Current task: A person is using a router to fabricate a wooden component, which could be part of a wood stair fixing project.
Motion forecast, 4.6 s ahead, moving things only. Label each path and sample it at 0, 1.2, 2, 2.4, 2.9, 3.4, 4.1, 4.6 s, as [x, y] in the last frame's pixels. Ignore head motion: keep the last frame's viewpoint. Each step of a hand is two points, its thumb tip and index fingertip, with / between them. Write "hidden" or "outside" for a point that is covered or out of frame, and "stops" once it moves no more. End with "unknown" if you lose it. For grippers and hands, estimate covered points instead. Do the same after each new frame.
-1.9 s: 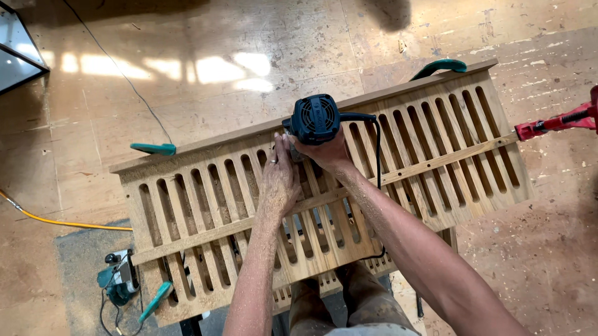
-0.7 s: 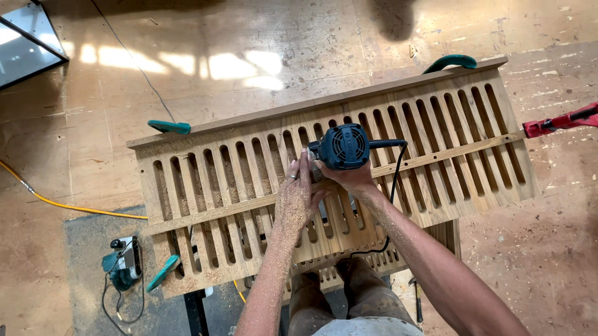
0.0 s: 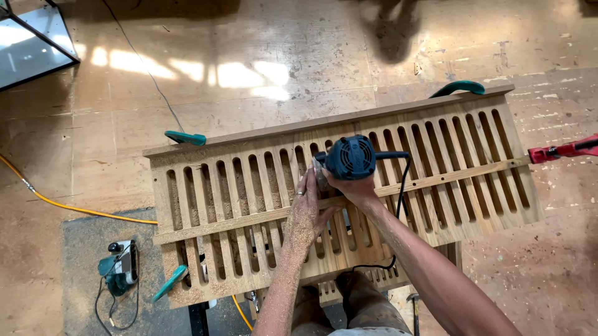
blue Bosch trim router: [349, 160] [340, 127] [347, 164] [344, 167] [340, 150] [334, 130] [337, 127] [341, 153]
left hand: [339, 207]/[313, 166] [340, 207]/[321, 173] [297, 148]/[324, 135] [311, 129]/[299, 116] [266, 149]/[275, 128] [302, 152]/[305, 137] [321, 163]/[316, 143] [328, 183]/[319, 164]
right hand: [317, 177]/[326, 160] [315, 149]/[330, 120] [324, 184]/[331, 166] [317, 184]/[329, 163] [314, 169]/[325, 151] [311, 152]/[324, 135] [315, 149]/[325, 131] [319, 171]/[329, 149]

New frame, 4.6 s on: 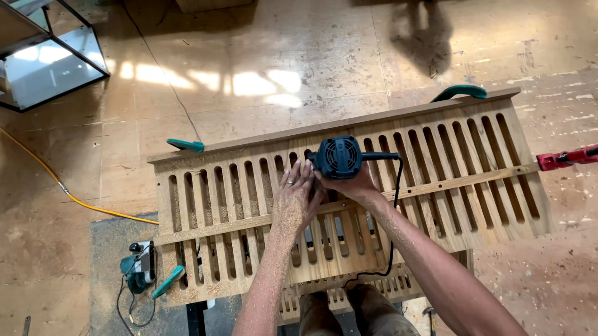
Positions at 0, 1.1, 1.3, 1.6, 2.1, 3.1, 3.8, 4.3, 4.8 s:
blue Bosch trim router: [337, 159] [325, 160] [323, 145] [318, 135] [329, 139] [343, 173] [337, 141] [332, 128] [326, 119]
left hand: [323, 189]/[315, 169] [325, 216]/[310, 181] [329, 215]/[311, 178] [330, 216]/[312, 181] [331, 215]/[313, 181] [334, 213]/[315, 175] [323, 183]/[311, 153] [324, 180]/[311, 154] [319, 174]/[307, 151]
right hand: [315, 177]/[328, 154] [305, 178]/[328, 138] [304, 161]/[327, 124] [305, 149]/[324, 109] [306, 157]/[318, 124] [323, 191]/[333, 173] [309, 159]/[348, 130] [309, 143]/[323, 120] [310, 131]/[310, 118]

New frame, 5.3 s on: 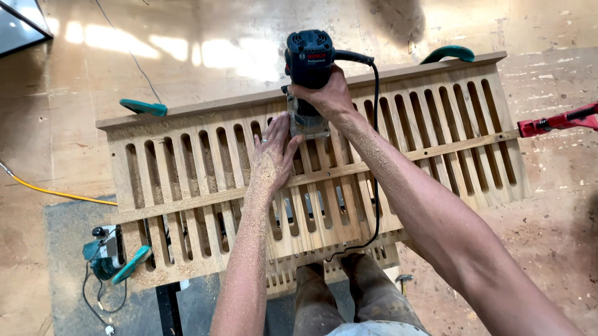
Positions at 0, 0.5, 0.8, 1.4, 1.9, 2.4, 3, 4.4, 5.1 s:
blue Bosch trim router: [308, 75] [325, 49] [328, 75] [328, 84] [336, 106] [340, 125] [343, 123] [336, 96] [338, 90]
left hand: [299, 138]/[287, 113] [316, 122]/[296, 99] [328, 141]/[312, 117] [325, 145]/[308, 126] [325, 154]/[309, 130] [320, 160]/[306, 130] [319, 156]/[307, 128] [315, 134]/[301, 110] [319, 131]/[307, 109]
right hand: [290, 88]/[290, 68] [287, 56]/[312, 34] [294, 85]/[314, 63] [298, 97]/[318, 75] [309, 121]/[339, 93] [307, 146]/[324, 121] [310, 140]/[319, 118] [302, 110]/[312, 94] [313, 111]/[328, 85]

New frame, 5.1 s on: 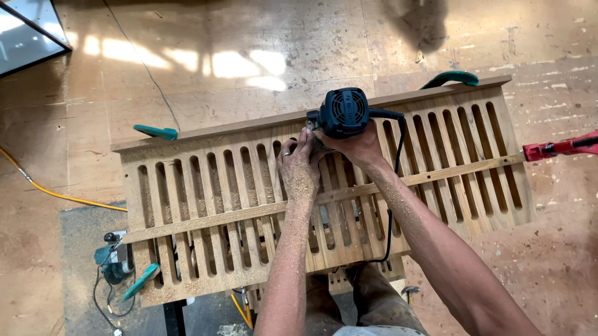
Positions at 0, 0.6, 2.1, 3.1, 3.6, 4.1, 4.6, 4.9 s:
blue Bosch trim router: [342, 115] [342, 131] [342, 141] [347, 158] [346, 161] [345, 164] [335, 126] [332, 120]
left hand: [322, 154]/[311, 132] [313, 176]/[311, 147] [336, 206]/[314, 160] [332, 206]/[318, 178] [332, 204]/[317, 178] [334, 204]/[317, 180] [339, 203]/[318, 168] [349, 204]/[319, 165]
right hand: [317, 136]/[332, 109] [313, 145]/[342, 116] [317, 155]/[339, 128] [324, 175]/[335, 150] [322, 176]/[333, 157] [317, 179]/[328, 162] [311, 140]/[333, 112] [309, 135]/[332, 106]

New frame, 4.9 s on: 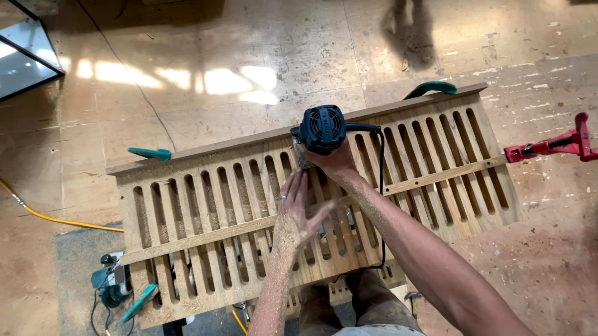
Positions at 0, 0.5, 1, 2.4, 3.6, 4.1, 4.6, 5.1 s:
blue Bosch trim router: [320, 132] [326, 128] [332, 138] [333, 156] [337, 161] [344, 168] [342, 170] [335, 147]
left hand: [339, 213]/[309, 176] [320, 174]/[302, 155] [318, 185]/[305, 163] [299, 137]/[294, 128] [325, 214]/[308, 175] [328, 212]/[312, 183] [331, 211]/[310, 185] [335, 213]/[306, 166]
right hand: [299, 147]/[319, 118] [303, 141]/[321, 114] [302, 152]/[331, 122] [308, 170]/[324, 148] [315, 178]/[332, 148] [318, 184]/[327, 162] [315, 184]/[323, 166] [306, 158]/[323, 139]

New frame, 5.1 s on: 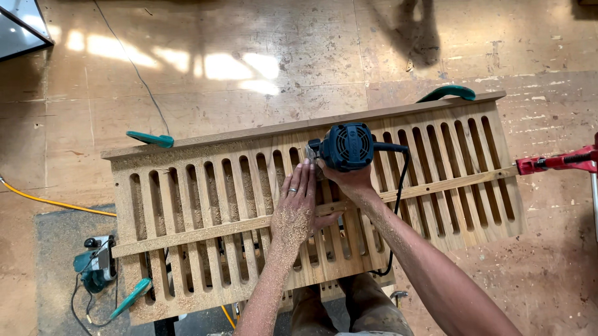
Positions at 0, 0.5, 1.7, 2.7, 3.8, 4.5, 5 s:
blue Bosch trim router: [345, 148] [341, 133] [346, 155] [347, 171] [334, 128] [338, 124] [344, 143]
left hand: [341, 217]/[315, 166] [342, 213]/[314, 166] [331, 219]/[312, 180] [326, 215]/[303, 172] [342, 211]/[307, 163] [350, 205]/[310, 158] [342, 226]/[309, 179]
right hand: [313, 157]/[331, 138] [310, 147]/[324, 127] [319, 171]/[339, 144] [322, 183]/[332, 161] [310, 143]/[335, 113] [315, 149]/[332, 114] [313, 163]/[332, 135]

